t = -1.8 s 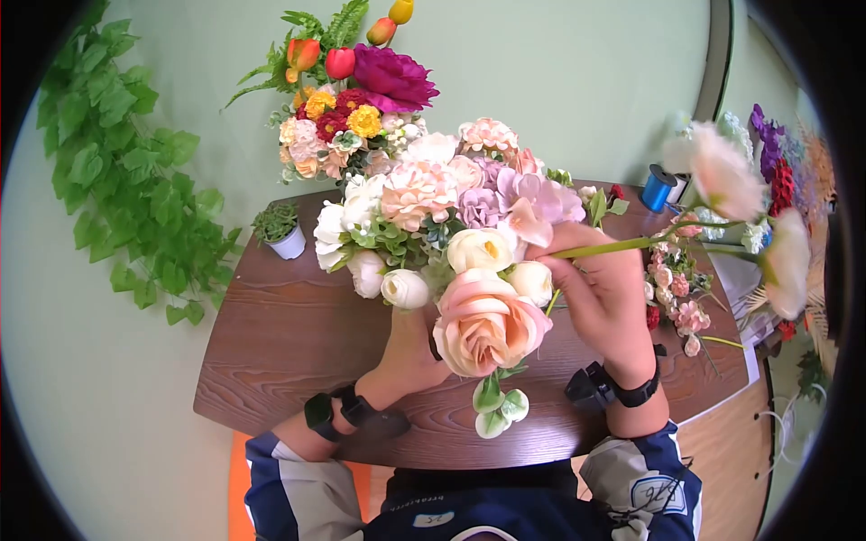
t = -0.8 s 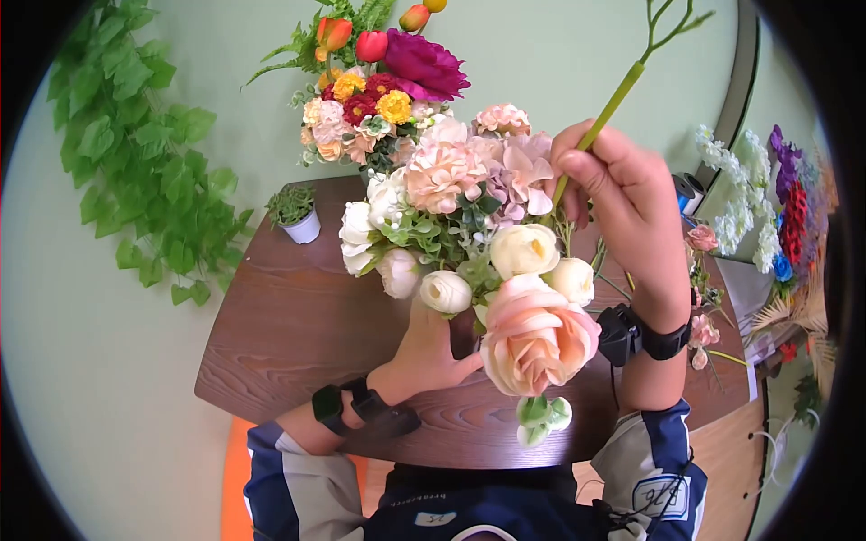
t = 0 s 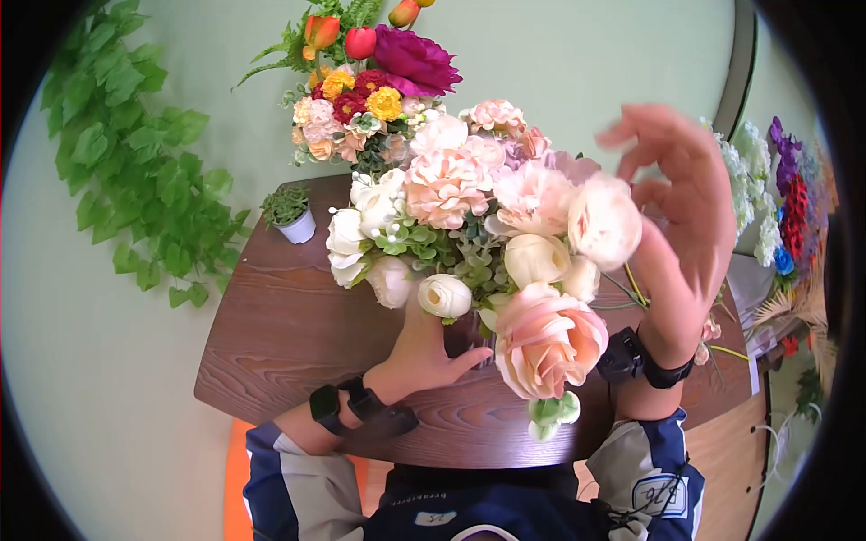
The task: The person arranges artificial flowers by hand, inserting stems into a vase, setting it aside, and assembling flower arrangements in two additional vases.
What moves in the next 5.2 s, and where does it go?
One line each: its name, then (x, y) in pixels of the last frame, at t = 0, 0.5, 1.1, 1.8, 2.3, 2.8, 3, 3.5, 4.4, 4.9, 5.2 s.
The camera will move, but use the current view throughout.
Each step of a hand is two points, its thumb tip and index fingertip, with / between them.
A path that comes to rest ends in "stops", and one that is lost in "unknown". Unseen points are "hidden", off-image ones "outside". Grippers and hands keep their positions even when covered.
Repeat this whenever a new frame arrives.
dark ribbed glass vase with bouquet: (467, 335) (466, 336) (481, 333) (452, 341) (458, 338) (455, 340) (456, 341) (459, 343) (475, 329) (485, 331) (486, 330)
pale pink peony stem: (566, 216) (615, 232) (580, 261) (451, 288) (451, 288) (451, 288) (451, 288) (451, 288) hidden hidden hidden
pale pink peony stem: hidden hidden hidden (663, 242) (620, 239) (617, 237) (641, 194) (629, 161) (774, 275) (730, 364) (751, 295)
small red flower stem: (637, 194) (637, 194) (637, 194) (637, 194) (637, 194) (637, 194) (675, 170) (606, 244) stops
left hand: (485, 353)/(459, 286) (483, 355)/(469, 291) (491, 358)/(499, 307) (409, 340)/(391, 292) (429, 343)/(416, 280) (422, 342)/(407, 280) (423, 341)/(408, 280) (431, 354)/(427, 296) (485, 341)/(453, 284) (497, 362)/(482, 311) (493, 361)/(480, 325)
right hand: (628, 210)/(617, 138) (639, 273)/(648, 235) (636, 295)/(634, 251) (704, 253)/(702, 247) (629, 249)/(633, 246) (615, 237)/(624, 241) (640, 209)/(643, 213) (639, 185)/(633, 195) (785, 276)/(769, 259) (646, 332)/(638, 326) (641, 292)/(616, 294)

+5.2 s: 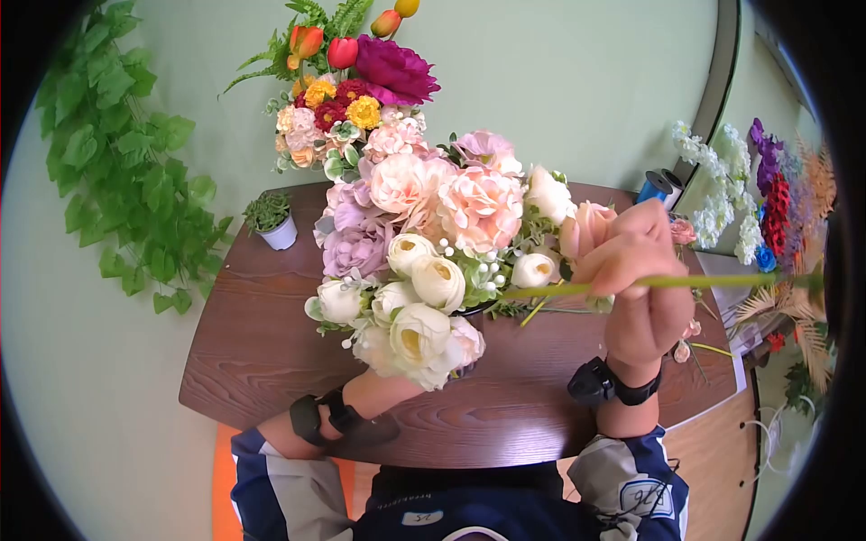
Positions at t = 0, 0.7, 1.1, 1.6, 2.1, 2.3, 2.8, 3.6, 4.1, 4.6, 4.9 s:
dark ribbed glass vase with bouquet: (463, 331) (452, 342) (456, 348) (457, 348) (456, 350) (456, 349) (446, 351) (451, 345) (434, 334) (429, 324) (430, 322)
pale pink peony stem: (717, 281) (601, 201) (627, 279) (543, 266) (532, 287) (517, 279) (492, 274) (470, 271) (438, 251) stops
left hand: (470, 361)/(457, 327) (457, 366)/(458, 328) (451, 363)/(458, 333) (460, 365)/(458, 327) (473, 363)/(459, 320) (469, 360)/(454, 317) (414, 352)/(413, 311) (435, 360)/(436, 305) (416, 346)/(410, 285) (416, 340)/(409, 287) (415, 339)/(416, 293)
right hand: (602, 282)/(581, 286) (523, 291)/(520, 277) (585, 309)/(650, 190) (562, 316)/(572, 266) (553, 321)/(536, 305) (543, 313)/(524, 299) (525, 319)/(514, 305) (493, 320)/(492, 299) (551, 353)/(552, 310) (781, 290)/(768, 270) (691, 348)/(692, 318)

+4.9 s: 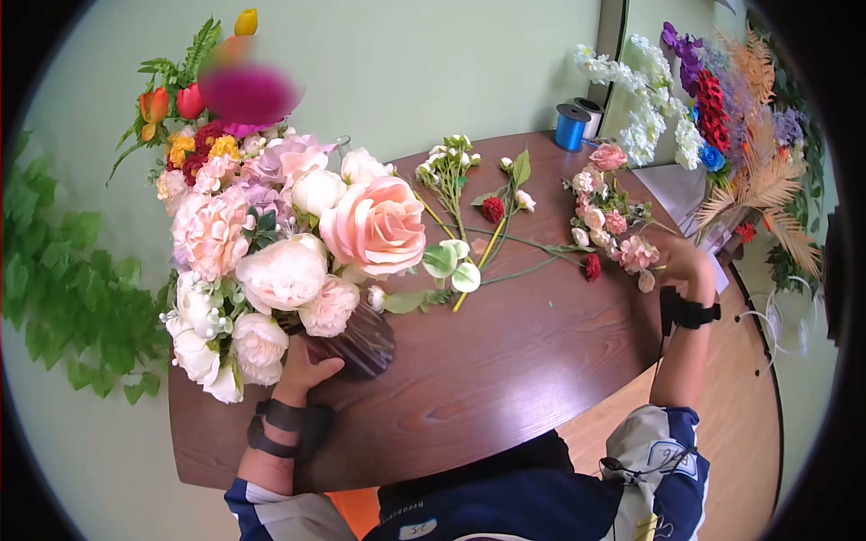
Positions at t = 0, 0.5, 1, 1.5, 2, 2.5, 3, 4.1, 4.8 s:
dark ribbed glass vase with bouquet: (355, 338) (352, 340) (350, 339) (349, 321) (353, 320) (359, 324) (363, 337) (378, 346) (380, 346)
pale pink peony stem: (649, 265) (579, 231) (540, 233) (549, 233) (549, 231) (545, 214) (641, 243) (529, 77) (443, 87)
small pink flower bunch: (604, 203) (545, 186) (493, 179) (535, 155) stops
left hand: (343, 362)/(335, 313) (341, 355)/(316, 309) (343, 357)/(315, 298) (342, 344)/(303, 293) (343, 342)/(313, 293) (349, 336)/(336, 299) (360, 336)/(346, 299) (374, 349)/(362, 312) (375, 348)/(364, 318)
right hand: (654, 275)/(647, 242) (560, 257)/(558, 247) (527, 229)/(521, 226) (553, 215)/(550, 209) (552, 234)/(547, 224) (536, 224)/(538, 220) (748, 241)/(677, 193) (410, 165)/(393, 182) (382, 207)/(356, 204)

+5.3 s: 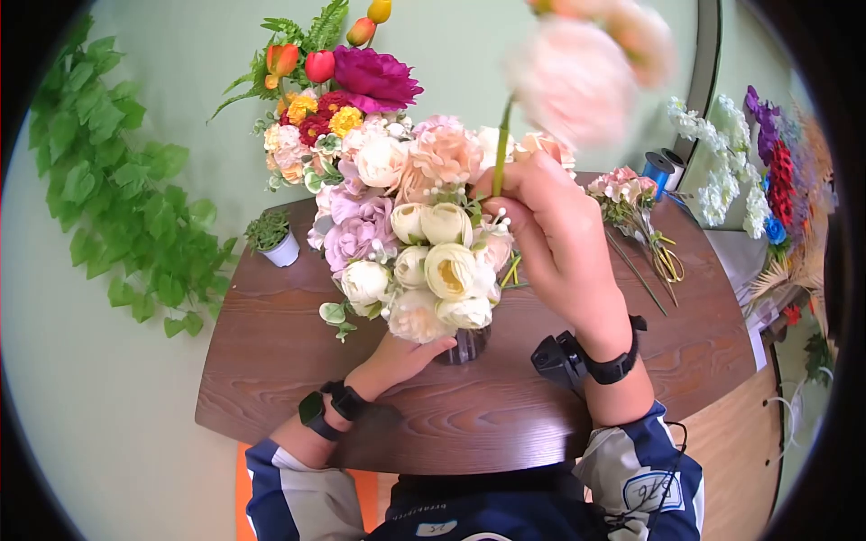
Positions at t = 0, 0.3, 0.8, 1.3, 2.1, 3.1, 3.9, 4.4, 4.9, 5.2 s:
pale pink peony stem: (528, 95) (563, 90) (603, 112) (627, 236) (563, 77) (608, 159) (548, 272) (531, 232) (507, 239) (499, 253)
left hand: (454, 340)/(450, 313) (452, 339)/(449, 312) (453, 341)/(451, 310) (449, 343)/(439, 303) (451, 346)/(434, 295) (451, 343)/(448, 316) (446, 338)/(444, 316) (450, 343)/(443, 310) (453, 341)/(451, 307) (452, 345)/(438, 298)
right hand: (510, 199)/(497, 190) (499, 212)/(505, 200) (521, 208)/(528, 205) (506, 259)/(500, 239) (477, 236)/(487, 235) (531, 240)/(548, 166) (597, 267)/(685, 164) (581, 232)/(571, 216) (534, 256)/(532, 244) (517, 274)/(524, 252)

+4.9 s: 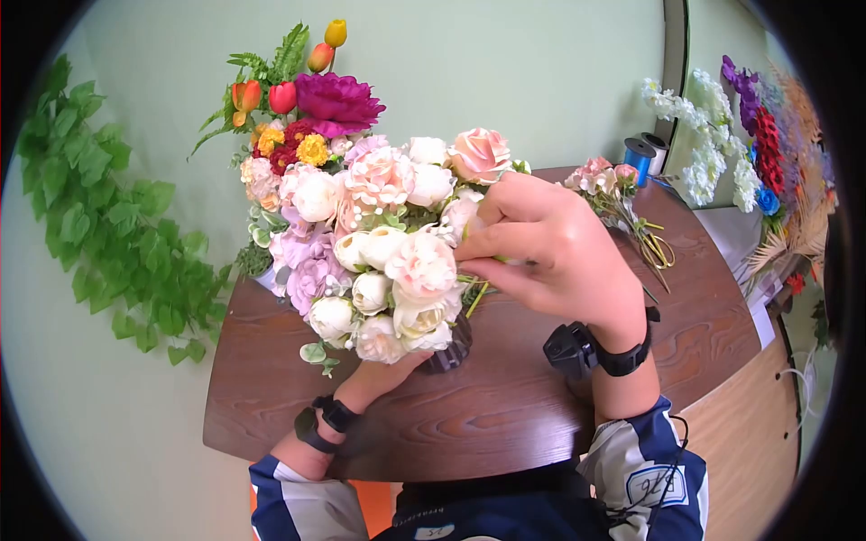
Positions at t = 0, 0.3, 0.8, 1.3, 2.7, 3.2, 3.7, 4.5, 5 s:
dark ribbed glass vase with bouquet: (447, 346) (444, 345) (446, 348) (445, 349) (445, 345) (445, 349) (446, 347) (444, 351) (404, 339)
pale pink peony stem: (449, 250) (446, 264) (463, 262) (453, 261) (453, 266) (467, 257) (456, 265) (462, 264) (413, 271)
left hand: (431, 351)/(428, 317) (432, 354)/(417, 310) (431, 355)/(420, 312) (434, 355)/(418, 311) (431, 351)/(423, 316) (432, 351)/(427, 320) (434, 351)/(419, 314) (433, 355)/(425, 314) (377, 357)/(360, 310)
right hand: (481, 263)/(473, 252) (469, 283)/(471, 261) (491, 277)/(482, 260) (487, 267)/(465, 254) (463, 272)/(467, 261) (516, 271)/(485, 263) (469, 284)/(458, 280) (486, 276)/(478, 270) (494, 230)/(495, 223)

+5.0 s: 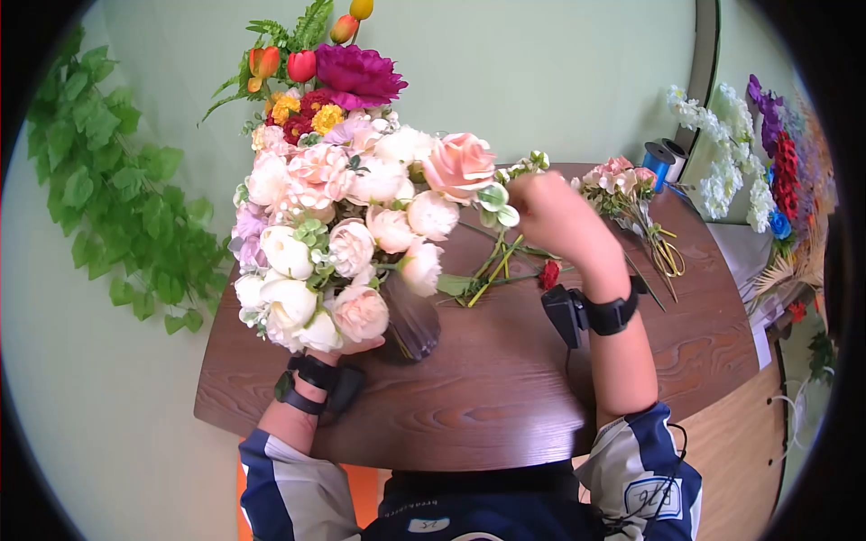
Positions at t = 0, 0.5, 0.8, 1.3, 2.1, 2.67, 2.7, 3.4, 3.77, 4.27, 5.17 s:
dark ribbed glass vase with bouquet: (406, 322) (390, 305) (398, 313) (407, 321) (417, 333) (416, 334) (417, 333) (417, 331) stops
white bud stem with leaf: (476, 285) (476, 285) (475, 287) (486, 261) (502, 251) (509, 236) (508, 237) (515, 226) (532, 155) (565, 147) (552, 216)
white bud sprig with yellow-green stem: (506, 257) (513, 264) (513, 294) (517, 273) (517, 273) (517, 273) (517, 273) (517, 273) hidden hidden hidden
left hand: (377, 338)/(364, 289) (353, 311)/(351, 265) (363, 316)/(361, 271) (379, 321)/(372, 283) (384, 322)/(376, 292) (384, 324)/(375, 294) (385, 325)/(375, 295) (389, 329)/(382, 302) (392, 322)/(386, 296) unknown
right hand: (511, 218)/(513, 211) (522, 264)/(518, 262) (523, 279)/(521, 280) (522, 232)/(525, 235) (503, 228)/(510, 214) (510, 203)/(508, 198) (509, 202)/(507, 197) (513, 228)/(505, 221) (536, 157)/(536, 143) (575, 127)/(573, 120) (535, 205)/(539, 206)

